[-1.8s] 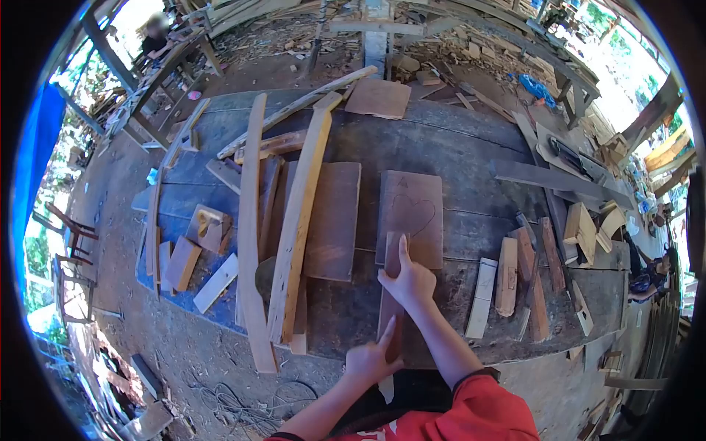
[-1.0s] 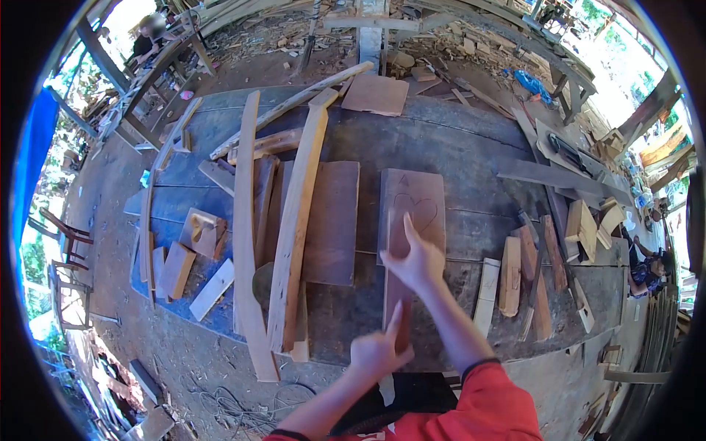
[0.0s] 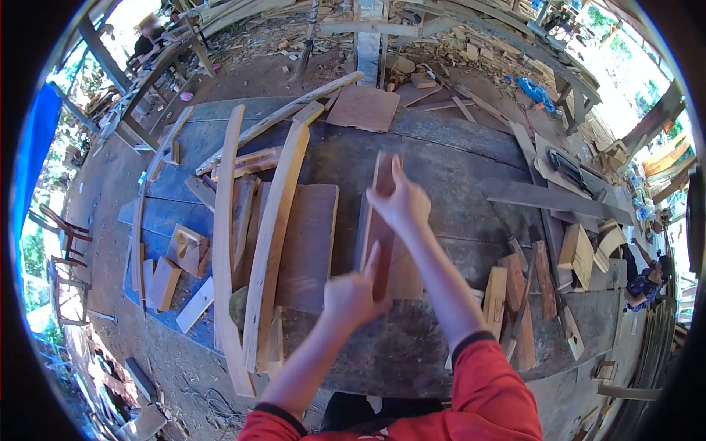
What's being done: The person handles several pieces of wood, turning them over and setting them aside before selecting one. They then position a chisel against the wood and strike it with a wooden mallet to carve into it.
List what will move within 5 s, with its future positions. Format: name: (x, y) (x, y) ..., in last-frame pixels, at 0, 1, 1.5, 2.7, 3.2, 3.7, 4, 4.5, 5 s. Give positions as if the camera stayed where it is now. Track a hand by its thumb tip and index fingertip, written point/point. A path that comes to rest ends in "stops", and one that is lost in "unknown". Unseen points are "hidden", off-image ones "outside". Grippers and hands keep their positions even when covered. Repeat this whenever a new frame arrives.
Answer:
long reddish-brown wooden block: (379, 227) (377, 136) (376, 320) (382, 312) (406, 221) (409, 237) (397, 328) (420, 172) (413, 284)
left hand: (386, 298)/(373, 242) (385, 199)/(371, 147) (385, 382)/(372, 338) (394, 375)/(381, 331) (414, 273)/(402, 227) (419, 307)/(413, 255) (402, 389)/(397, 351) (428, 219)/(422, 179) (420, 346)/(416, 305)
right hand: (370, 194)/(398, 158) (368, 115)/(393, 89) (368, 290)/(394, 252) (374, 283)/(400, 246) (393, 189)/(412, 158) (402, 203)/(428, 167) (387, 303)/(415, 265) (415, 146)/(434, 122) (403, 255)/(427, 216)

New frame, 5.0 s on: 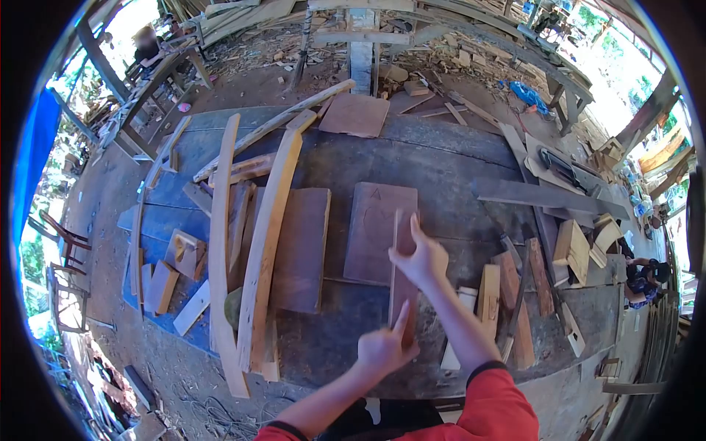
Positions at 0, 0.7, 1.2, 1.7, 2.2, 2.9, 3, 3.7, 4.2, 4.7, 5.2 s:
long reddish-brown wooden block: (404, 281) (396, 185) (386, 271) (373, 288) (384, 162) (356, 289) (360, 250) (378, 278) (341, 350) (298, 320) (293, 306)
left hand: (413, 344)/(407, 302) (402, 234)/(393, 190) (395, 337)/(388, 291) (381, 353)/(371, 309) (390, 223)/(382, 174) (368, 353)/(353, 308) (371, 313)/(357, 266) (384, 345)/(375, 294) (340, 412)/(313, 372) (322, 384)/(306, 365) (310, 364)/(306, 354)
right hand: (393, 253)/(416, 214) (387, 159)/(406, 134) (378, 241)/(404, 206) (364, 261)/(389, 225) (377, 137)/(397, 114) (343, 264)/(359, 229) (347, 224)/(363, 193) (372, 249)/(393, 215) (341, 319)/(377, 282) (282, 277)/(310, 228) (295, 294)/(328, 256)

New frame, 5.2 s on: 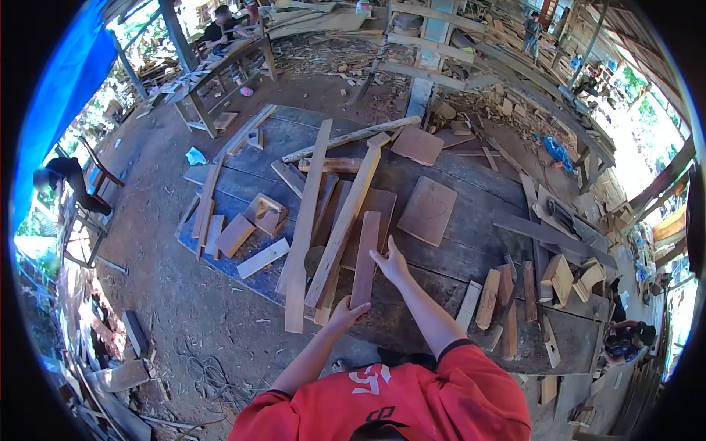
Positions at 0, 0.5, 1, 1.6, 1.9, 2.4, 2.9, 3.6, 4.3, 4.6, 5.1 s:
long reddish-brown wooden block: (365, 262) (378, 262) (442, 256) (469, 262) (459, 256) (427, 281) (416, 306) (452, 237) (419, 320) (423, 309) (450, 203)
wooden board with a heart drawing: (427, 211) (427, 211) (427, 211) (430, 216) (424, 255) (422, 263) stops
left hand: (370, 304)/(362, 301) (391, 308)/(383, 310) (418, 261)/(402, 257) (442, 246)/(419, 210) (432, 290)/(412, 250) (416, 328)/(407, 290) (400, 351)/(395, 312) (444, 272)/(449, 239) (409, 368)/(413, 332) (418, 358)/(418, 321) (453, 249)/(449, 209)
right hand: (369, 254)/(394, 236) (382, 268)/(378, 273) (447, 262)/(441, 265) (475, 268)/(466, 270) (464, 261)/(456, 263) (427, 290)/(421, 293) (416, 292)/(445, 278) (453, 218)/(473, 201) (418, 301)/(443, 276) (419, 291)/(440, 264) (444, 186)/(461, 167)

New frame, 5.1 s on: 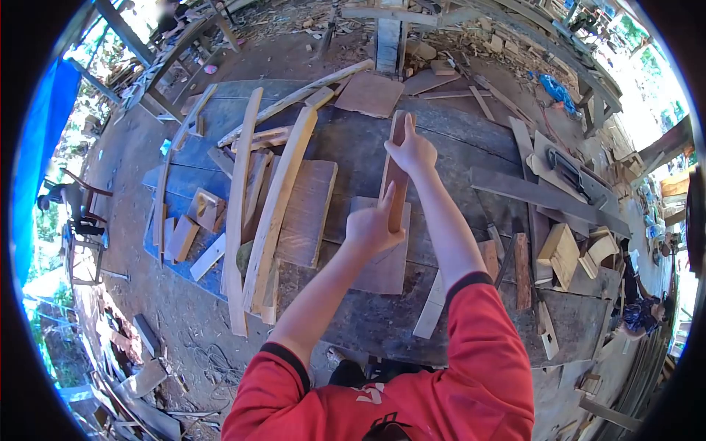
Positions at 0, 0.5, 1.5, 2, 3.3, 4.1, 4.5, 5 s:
long reddish-brown wooden block: (395, 171) (358, 327) (343, 325) (359, 218) (390, 174) (358, 312) (395, 190) (386, 272)
left hand: (401, 235)/(390, 181) (363, 376)/(350, 340) (355, 377)/(334, 342) (358, 267)/(344, 228) (383, 225)/(377, 182) (353, 366)/(344, 328) (385, 236)/(381, 195) (378, 328)/(373, 285)
right hand: (387, 146)/(412, 117) (352, 305)/(371, 271) (336, 299)/(358, 264) (353, 190)/(373, 160) (385, 151)/(410, 127) (356, 293)/(384, 263) (395, 166)/(422, 144) (386, 246)/(416, 216)

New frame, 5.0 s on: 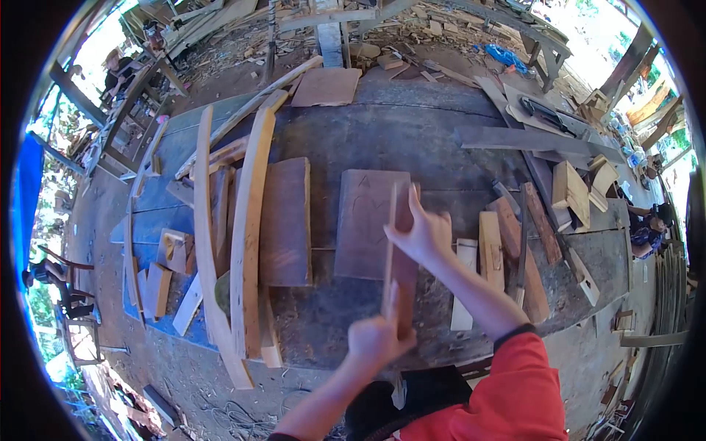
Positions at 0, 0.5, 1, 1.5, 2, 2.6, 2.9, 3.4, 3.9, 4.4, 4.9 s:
long reddish-brown wooden block: (400, 262) (402, 252) (396, 137) (391, 313) (373, 119) (388, 317) (373, 241) (343, 164) (367, 302) (328, 124) (358, 309)
left hand: (411, 334)/(389, 283) (411, 322)/(390, 272) (408, 202)/(387, 151) (406, 379)/(384, 340) (379, 168)/(364, 126) (418, 378)/(380, 341) (405, 307)/(364, 263) (367, 225)/(330, 177) (396, 364)/(364, 328) (339, 178)/(314, 141) (392, 372)/(353, 338)
right hand: (391, 232)/(416, 186) (391, 226)/(412, 183) (383, 109)/(404, 77) (379, 289)/(399, 240) (364, 97)/(385, 71) (373, 294)/(380, 243) (357, 216)/(364, 171) (327, 134)/(339, 97) (353, 280)/(358, 226) (317, 102)/(331, 71) (341, 280)/(344, 231)

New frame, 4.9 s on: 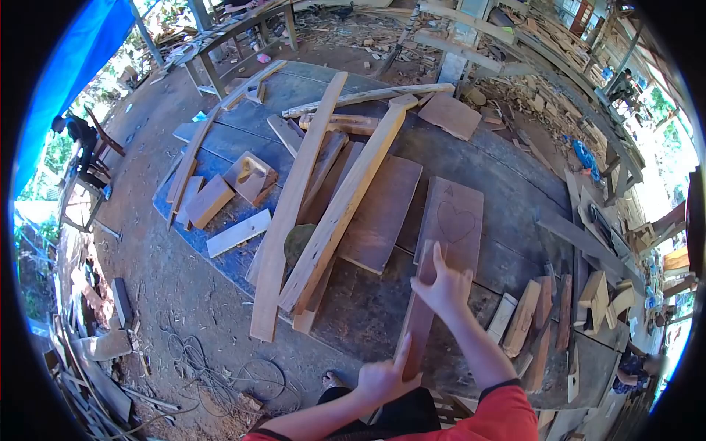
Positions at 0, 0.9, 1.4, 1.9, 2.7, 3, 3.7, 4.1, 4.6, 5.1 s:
long reddish-brown wooden block: (421, 312) (453, 184) (426, 307) (394, 294) (395, 299) (397, 300) (401, 298) (402, 295) (395, 294) (424, 309)
long metal file with a wooden handle: (543, 336) (543, 336) (543, 336) (543, 336) (543, 336) (543, 336) (542, 320) (533, 322) (551, 312) (553, 315)
left hand: (419, 377)/(407, 334) (456, 234)/(446, 191) (419, 373)/(412, 329) (387, 359)/(367, 318) (396, 362)/(366, 322) (394, 361)/(364, 318) (399, 362)/(375, 329) (398, 361)/(379, 332) (386, 356)/(374, 340) (416, 359)/(399, 343)
right hand: (416, 282)/(440, 243) (448, 156)/(465, 134) (425, 273)/(456, 237) (392, 266)/(421, 232) (412, 327)/(429, 297) (495, 381)/(508, 368) (526, 367)/(534, 363) (512, 367)/(514, 370) (557, 357)/(557, 355) (564, 362)/(565, 357)

